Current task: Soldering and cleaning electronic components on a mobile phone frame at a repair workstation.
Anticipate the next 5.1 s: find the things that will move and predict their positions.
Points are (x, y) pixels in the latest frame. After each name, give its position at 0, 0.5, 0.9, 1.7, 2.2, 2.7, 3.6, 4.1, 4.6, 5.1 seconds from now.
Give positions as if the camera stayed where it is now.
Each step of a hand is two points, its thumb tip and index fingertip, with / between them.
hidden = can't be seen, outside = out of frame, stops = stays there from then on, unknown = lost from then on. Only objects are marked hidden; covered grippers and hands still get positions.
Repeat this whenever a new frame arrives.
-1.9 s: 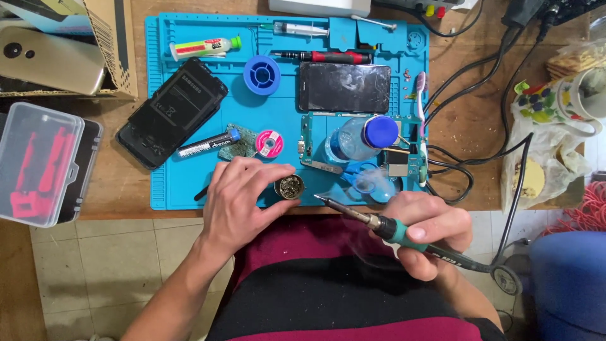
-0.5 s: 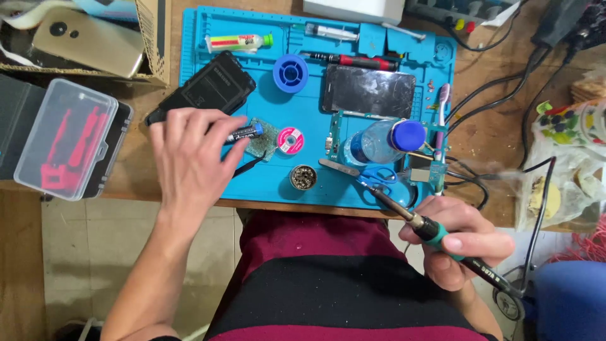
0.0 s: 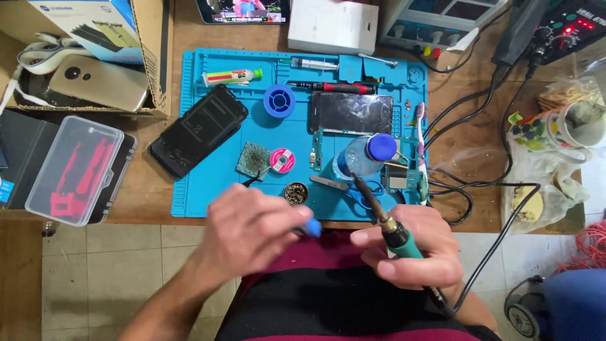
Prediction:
soldering iron with green grip: (399, 238) (392, 235) (388, 232) (392, 230) (390, 232) (424, 243) (406, 231) (398, 227) (400, 225) (416, 218)
solder wire tube with blue cap: (289, 227) (317, 239) (320, 240) (320, 245) hidden hidden (321, 236) hidden hidden hidden
left hand: (298, 238)/(306, 214) (324, 250)/(338, 226) (329, 249)/(339, 229) (342, 252)/(343, 232) (343, 252)/(354, 239) (331, 232)/(334, 236) (350, 245)/(346, 224) (348, 231)/(349, 226) (350, 240)/(353, 237) (355, 240)/(366, 237)
right hand: (366, 248)/(384, 266) (368, 257)/(373, 259) (369, 264)/(373, 259) (364, 260)/(377, 255) (365, 266)/(378, 261) (379, 254)/(419, 272) (378, 253)/(392, 258) (360, 240)/(391, 255) (361, 240)/(392, 251) (366, 240)/(393, 250)

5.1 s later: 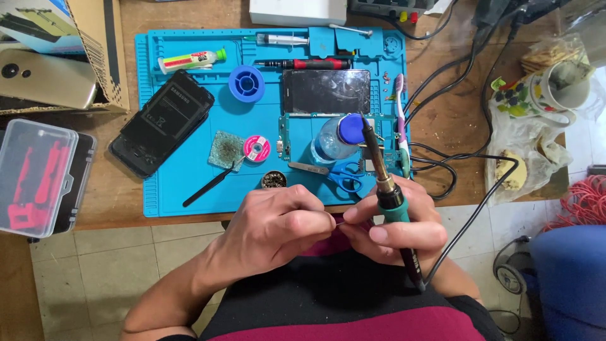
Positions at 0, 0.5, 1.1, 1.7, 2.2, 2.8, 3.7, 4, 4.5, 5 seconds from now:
soldering iron with green grip: (392, 203) (450, 208) (484, 232) (476, 220) (474, 216) (470, 214) (450, 209) (447, 207) (443, 204) (443, 204)
solder wire tube with blue cap: hidden (286, 217) (307, 199) (330, 193) (332, 192) (331, 194) (310, 197) (310, 197) (314, 193) (314, 193)
left hand: (329, 231)/(341, 227) (323, 219)/(315, 203) (322, 209)/(319, 184) (346, 204)/(340, 184) (348, 201)/(342, 184) (348, 203)/(342, 186) (331, 194)/(326, 180) (330, 194)/(327, 182) (333, 188)/(334, 175) (333, 190)/(334, 175)
right hand: (343, 228)/(368, 240) (417, 259)/(434, 240) (526, 261)/(517, 232) (515, 242)/(506, 218) (511, 237)/(502, 213) (508, 234)/(497, 211) (472, 228)/(477, 206) (467, 225)/(473, 207) (464, 223)/(471, 204) (464, 221)/(469, 204)

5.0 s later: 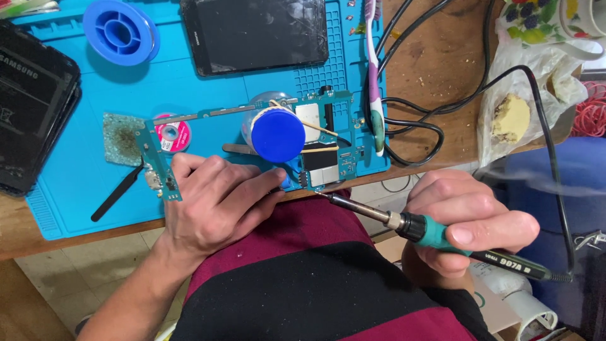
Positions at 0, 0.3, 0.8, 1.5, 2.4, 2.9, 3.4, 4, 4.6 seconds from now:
soldering iron with green grip: (426, 232) (426, 231) (427, 232) (427, 233) (426, 235) (429, 234) (429, 234) (436, 252) (428, 252)
solder wire tube with blue cap: (256, 201) (256, 201) (257, 200) (257, 200) (257, 202) (257, 202) (257, 202) (238, 232) (244, 226)
left hand: (283, 188)/(280, 172) (283, 186)/(283, 172) (284, 188)/(280, 171) (284, 188)/(281, 170) (284, 187)/(280, 171) (283, 186)/(280, 171) (285, 189)/(279, 172) (271, 230)/(263, 220) (277, 226)/(269, 216)
right hand: (455, 265)/(464, 236) (455, 263)/(464, 236) (453, 265)/(464, 236) (455, 267)/(466, 238) (453, 268)/(465, 240) (454, 267)/(468, 241) (457, 271)/(466, 241) (478, 284)/(477, 254) (469, 282)/(469, 252)

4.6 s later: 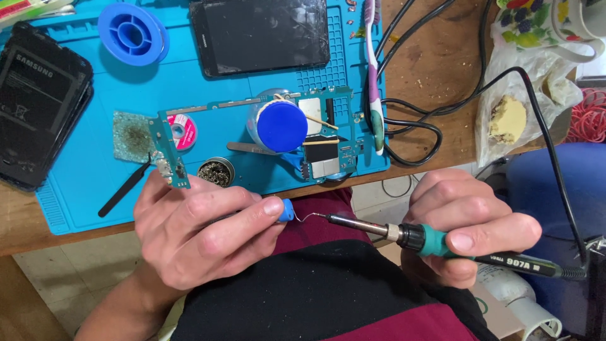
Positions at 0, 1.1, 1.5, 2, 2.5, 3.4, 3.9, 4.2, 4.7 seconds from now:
soldering iron with green grip: (425, 240) (425, 237) (443, 228) (428, 223) stops
solder wire tube with blue cap: (248, 215) (253, 215) (257, 209) (263, 207) stops
left hand: (280, 217)/(272, 205) (280, 217)/(274, 201) (282, 211)/(269, 192) (294, 208)/(290, 176) (294, 207)/(292, 175) stops
right hand: (464, 266)/(464, 239) (465, 261)/(463, 236) (467, 257)/(478, 235) (452, 253)/(462, 232) stops

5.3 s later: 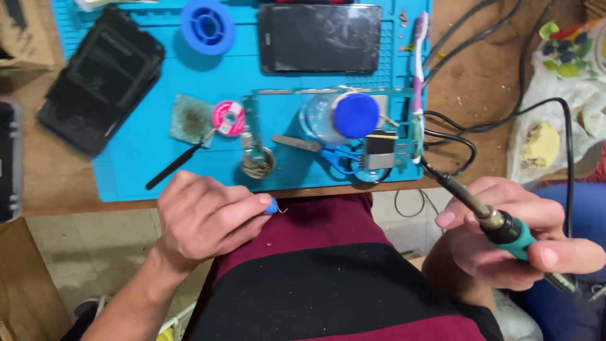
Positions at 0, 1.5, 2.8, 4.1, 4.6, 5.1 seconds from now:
soldering iron with green grip: (513, 237) (505, 245) (475, 246) (521, 242) (477, 227) (471, 226)
solder wire tube with blue cap: (244, 213) (140, 124) stops
desoldering wick spool with pink label: (229, 118) (377, 258) (350, 280) (337, 208) (332, 205) (329, 205)
left hand: (272, 209)/(266, 198) (376, 278)/(370, 251) (371, 289)/(380, 265) (325, 161)/(365, 200) (320, 159)/(359, 197) (307, 154)/(359, 200)
right hand: (538, 266)/(534, 249) (426, 260)/(502, 292) (396, 256)/(470, 301) (573, 297)/(561, 255) (536, 263)/(526, 237) (531, 264)/(524, 239)

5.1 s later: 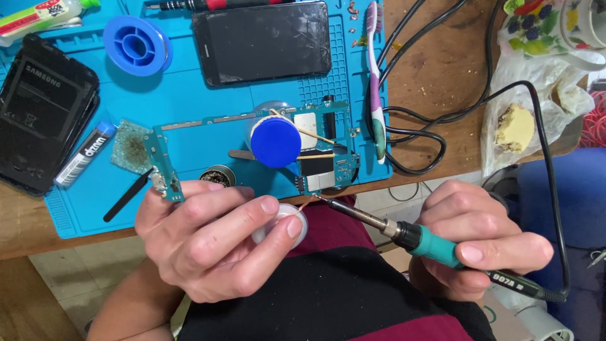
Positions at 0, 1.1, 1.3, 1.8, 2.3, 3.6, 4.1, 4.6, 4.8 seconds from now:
soldering iron with green grip: (421, 241) (418, 240) (418, 240) (418, 240) (417, 242) (445, 250) (446, 248) (450, 245) (455, 246)
desoldering wick spool with pink label: (280, 226) (282, 227) (284, 224) (289, 228) (288, 231) (275, 250) (276, 246) (273, 245) (271, 248)
left hand: (235, 183)/(298, 227) (223, 179)/(303, 227) (299, 204)/(300, 225) (299, 209)/(302, 227) (301, 212)/(302, 230) (288, 233)/(289, 246) (291, 225)/(290, 244) (291, 228)/(290, 242) (286, 228)/(284, 243)
right hand: (480, 282)/(475, 252) (477, 281)/(471, 253) (479, 280)/(473, 252) (477, 281)/(473, 254) (476, 282)/(470, 254) (469, 300)/(492, 269) (437, 271)/(486, 265) (484, 293)/(499, 258) (456, 287)/(502, 265)

